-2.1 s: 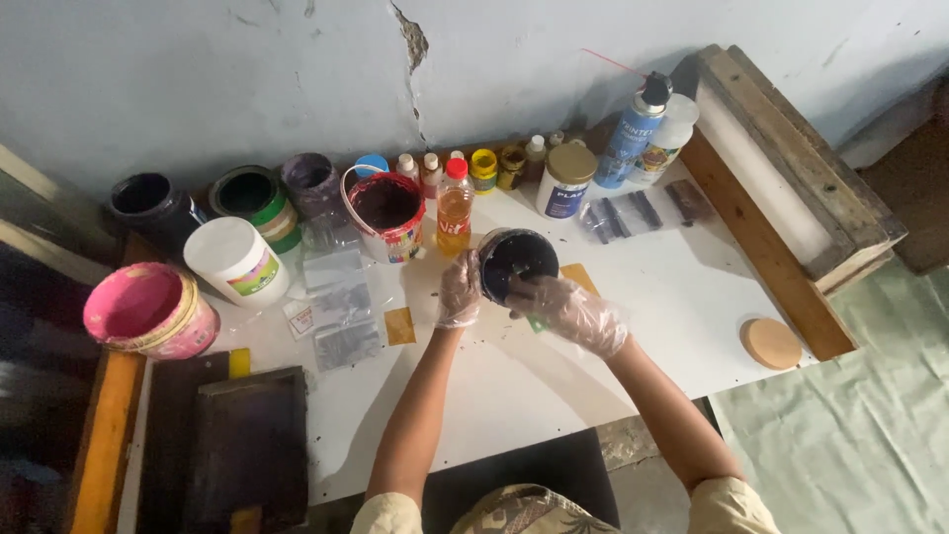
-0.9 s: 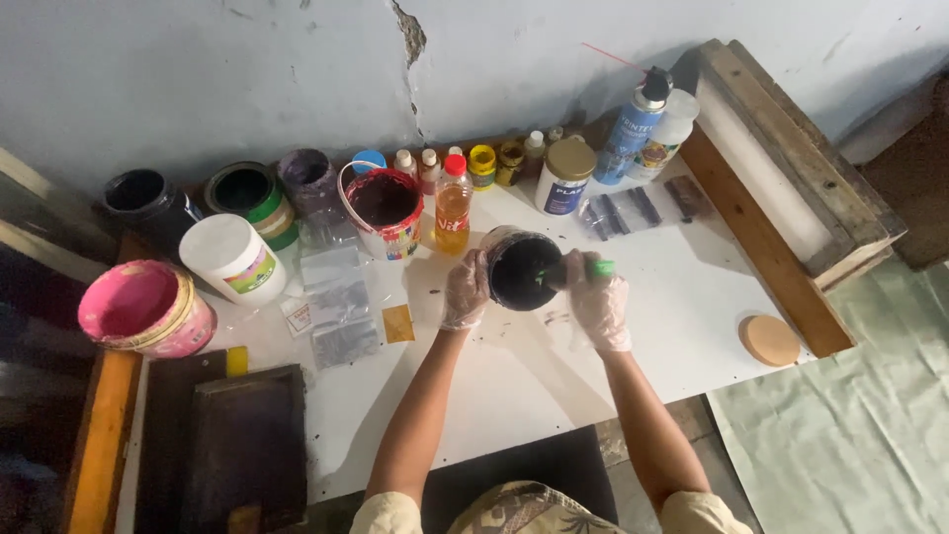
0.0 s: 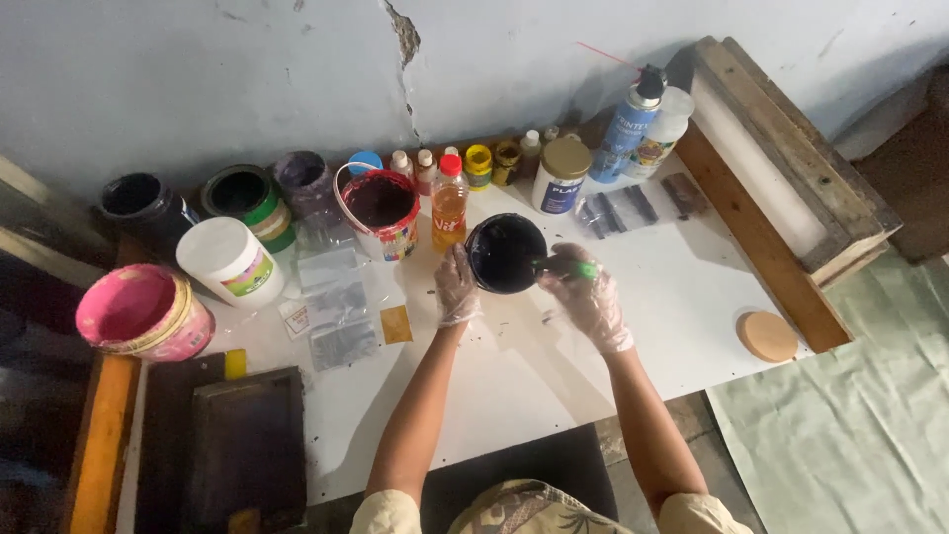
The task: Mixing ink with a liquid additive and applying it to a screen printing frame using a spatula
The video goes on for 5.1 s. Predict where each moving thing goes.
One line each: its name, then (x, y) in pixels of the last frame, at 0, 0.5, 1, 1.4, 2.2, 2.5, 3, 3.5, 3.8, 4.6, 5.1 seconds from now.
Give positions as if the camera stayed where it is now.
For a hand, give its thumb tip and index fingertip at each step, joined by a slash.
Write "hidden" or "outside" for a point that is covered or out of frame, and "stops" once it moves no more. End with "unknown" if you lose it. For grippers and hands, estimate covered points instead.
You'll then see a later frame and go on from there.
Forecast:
tub of dark ink: (506, 254) (504, 238) (502, 231) (507, 222) stops
green-handled spatula: (560, 267) (560, 191) stops
clear plastic bag strip: hidden hidden hidden hidden hidden hidden hidden hidden (358, 319) (452, 329) (501, 319)
left hand: (465, 258)/(461, 241) (469, 250)/(461, 239) (468, 245)/(463, 233) (475, 234)/(465, 239) (373, 285)/(402, 305) (324, 297)/(343, 298) (309, 301)/(325, 296) (310, 301)/(324, 295) (304, 302)/(322, 297) (345, 290)/(340, 284) (440, 304)/(431, 289)
right hand: (529, 278)/(546, 249) (528, 293)/(551, 255) (516, 262)/(530, 250) (520, 249)/(533, 243) (484, 292)/(485, 289) (428, 319)/(426, 311) (384, 305)/(392, 293) (379, 300)/(392, 295) (368, 311)/(380, 302) (486, 330)/(491, 326) (541, 307)/(536, 300)

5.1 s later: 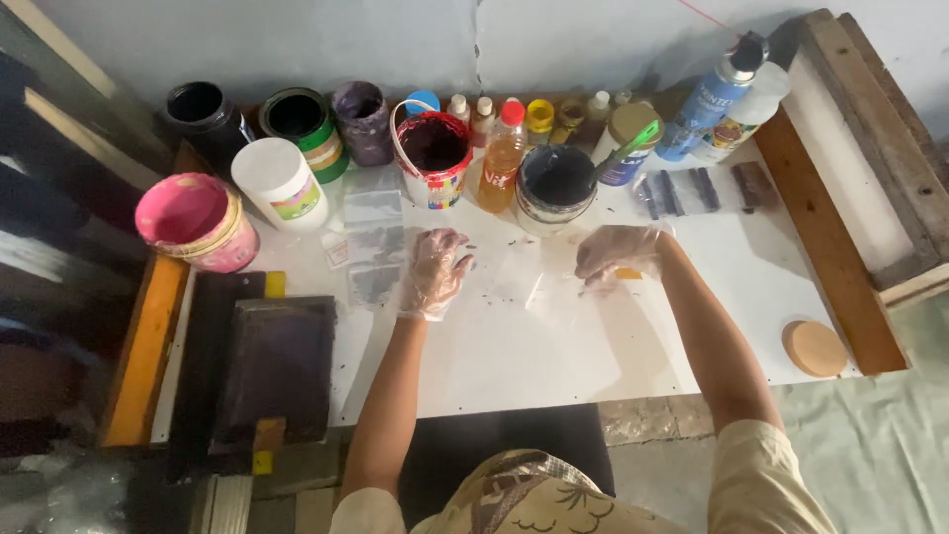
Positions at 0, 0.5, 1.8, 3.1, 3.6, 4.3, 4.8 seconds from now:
clear plastic bag strip: (531, 283) (553, 277) (538, 265) (525, 268) stops
left hand: (472, 258)/(465, 242) (557, 322)/(590, 271) (468, 271)/(465, 266) (434, 258)/(435, 255) (450, 293)/(456, 285) (455, 286)/(453, 286) (451, 280)/(450, 279)
right hand: (574, 277)/(570, 271) (589, 321)/(587, 308) (612, 225)/(615, 219) (614, 264)/(620, 251) (612, 267)/(612, 258) (618, 269)/(623, 257) (626, 268)/(628, 256)

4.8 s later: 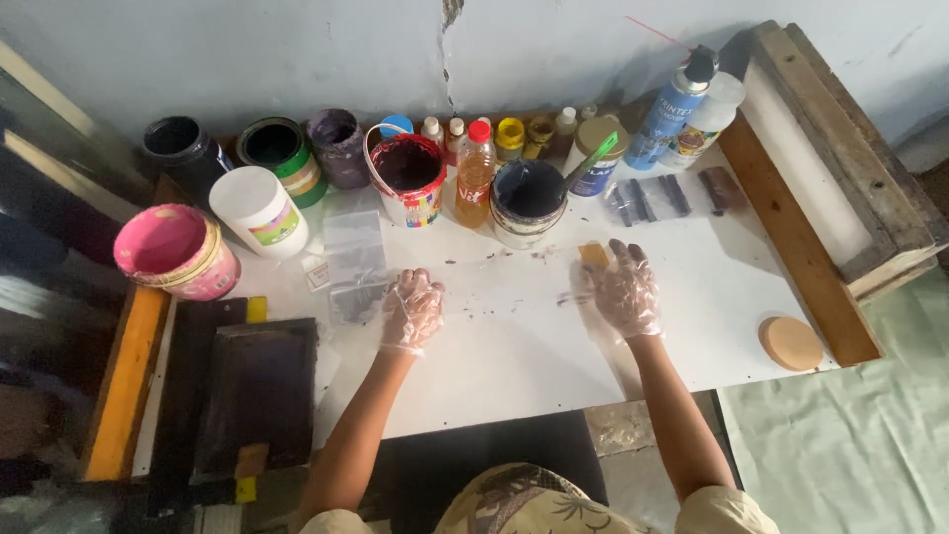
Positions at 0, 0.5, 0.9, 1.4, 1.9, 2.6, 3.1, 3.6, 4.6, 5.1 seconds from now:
clear plastic bag strip: (509, 283) (508, 284) (463, 275) stops
small screen printing frame: (259, 398) (259, 398) (259, 398) (259, 398) (259, 398) (259, 398) (259, 398) (283, 394) (363, 352) (516, 302)
left hand: (432, 298)/(430, 296) (445, 286)/(449, 273) (453, 263)/(452, 250) (446, 274)/(452, 253) (441, 264)/(444, 249) (380, 247)/(393, 242) (289, 383)/(281, 379) (192, 439)/(170, 442) (296, 390)/(278, 406) (494, 316)/(467, 323)
right hand: (600, 277)/(601, 265) (606, 237)/(594, 224) (575, 239)/(578, 231) (580, 245)/(576, 237) (608, 244)/(595, 231) (578, 258)/(562, 260) (358, 368)/(350, 356) (284, 421)/(298, 410) (386, 356)/(406, 352) (548, 300)/(556, 296)

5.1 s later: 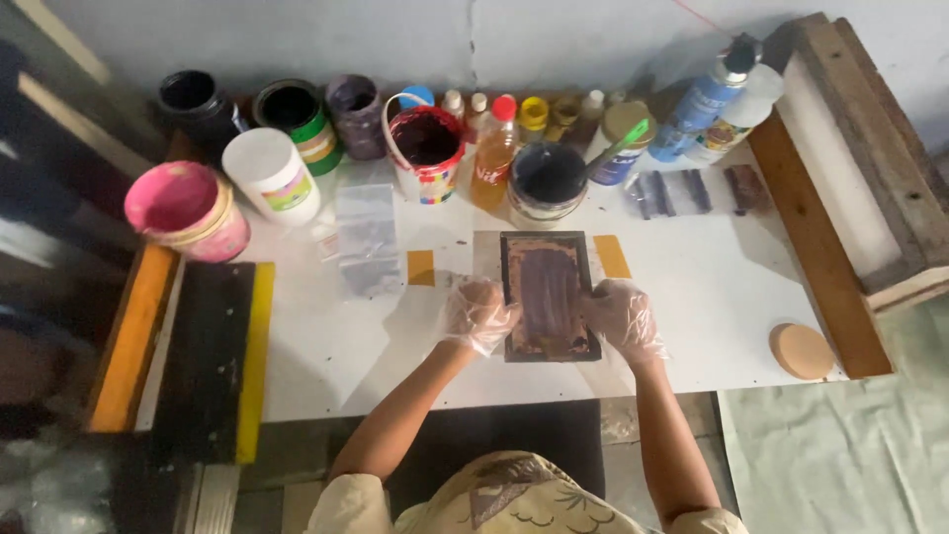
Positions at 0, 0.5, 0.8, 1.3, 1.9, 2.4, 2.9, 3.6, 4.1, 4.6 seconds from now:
green-handled spatula: (614, 150) (614, 150) (614, 150) (614, 150) (614, 150) (614, 150) (614, 150) (643, 149) (622, 151) (640, 167)
small screen printing frame: (547, 295) (573, 280) (543, 303) (573, 291) (581, 276) (580, 275) (585, 272) (581, 272) stops
left hand: (522, 304)/(494, 306) (553, 286)/(527, 280) (509, 293)/(504, 288) (532, 292)/(532, 290) (545, 285)/(531, 283) (552, 279)/(533, 275) (536, 236)/(517, 244) (558, 344)/(559, 306) (549, 342)/(554, 301) (551, 344)/(557, 285)
right hand: (581, 299)/(589, 297) (600, 278)/(614, 292) (568, 334)/(582, 326) (601, 308)/(612, 304) (609, 290)/(617, 281) (607, 289)/(617, 282) (635, 272)/(639, 280) (627, 136)/(640, 140) (619, 133)/(619, 132) (664, 156)/(651, 151)

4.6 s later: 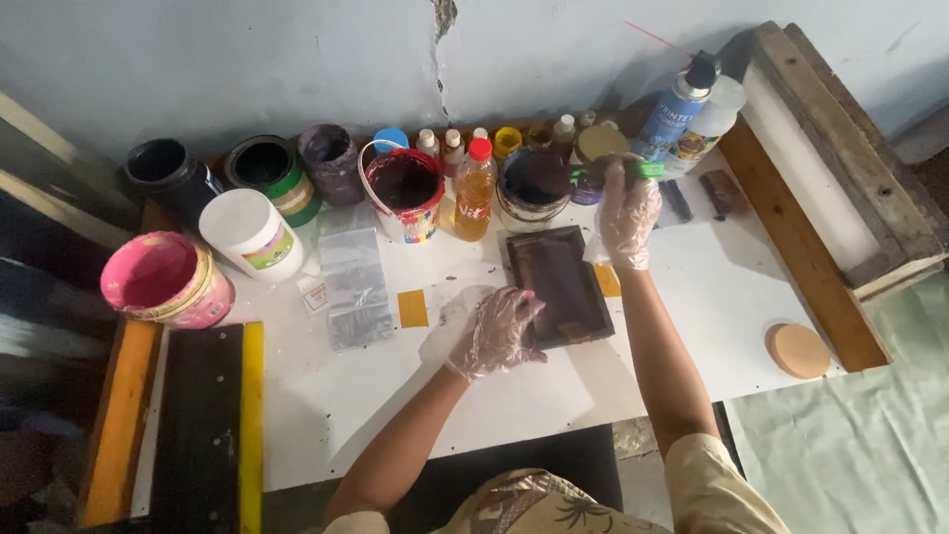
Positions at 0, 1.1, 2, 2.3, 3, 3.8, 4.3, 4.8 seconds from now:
green-handled spatula: (596, 174) (627, 211) (614, 273) (624, 272) (580, 192) stops
small wooden squeegee: (572, 329) (572, 329) (572, 329) (572, 329) (572, 329) (579, 320) (565, 253) (546, 253)
right hand: (622, 164)/(608, 161) (655, 196)/(650, 203) (634, 265)/(631, 266) (642, 263)/(640, 263) (572, 213)/(582, 200) (576, 317)/(579, 305) (539, 246)/(558, 239) (543, 257)/(540, 245)

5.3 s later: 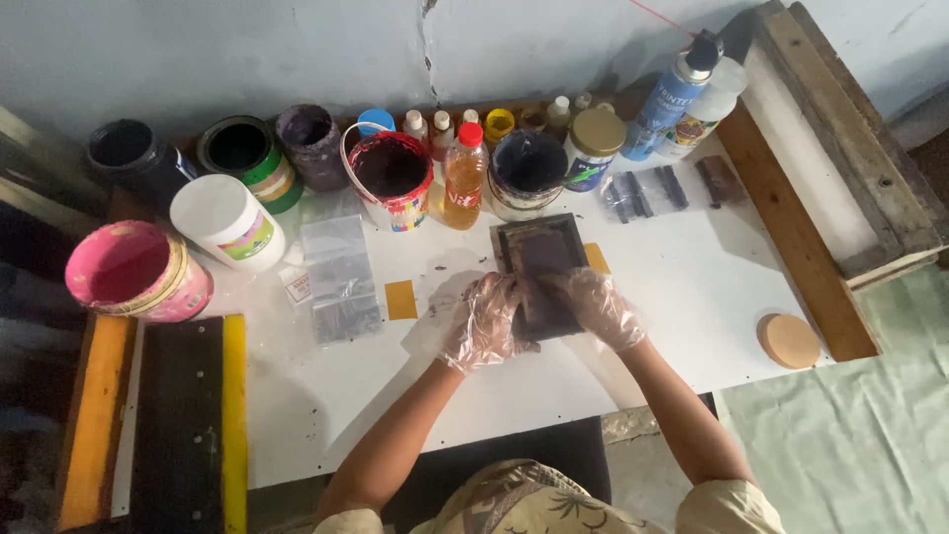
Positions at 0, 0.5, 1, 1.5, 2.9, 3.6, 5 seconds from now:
small wooden squeegee: (552, 283) (574, 308) (564, 236) (573, 273) (558, 239) (549, 273) (572, 300)
right hand: (545, 293)/(536, 279) (572, 318)/(571, 307) (549, 239)/(548, 229) (558, 281)/(558, 272) (543, 237)/(557, 228) (544, 278)/(544, 270) (559, 300)/(571, 294)

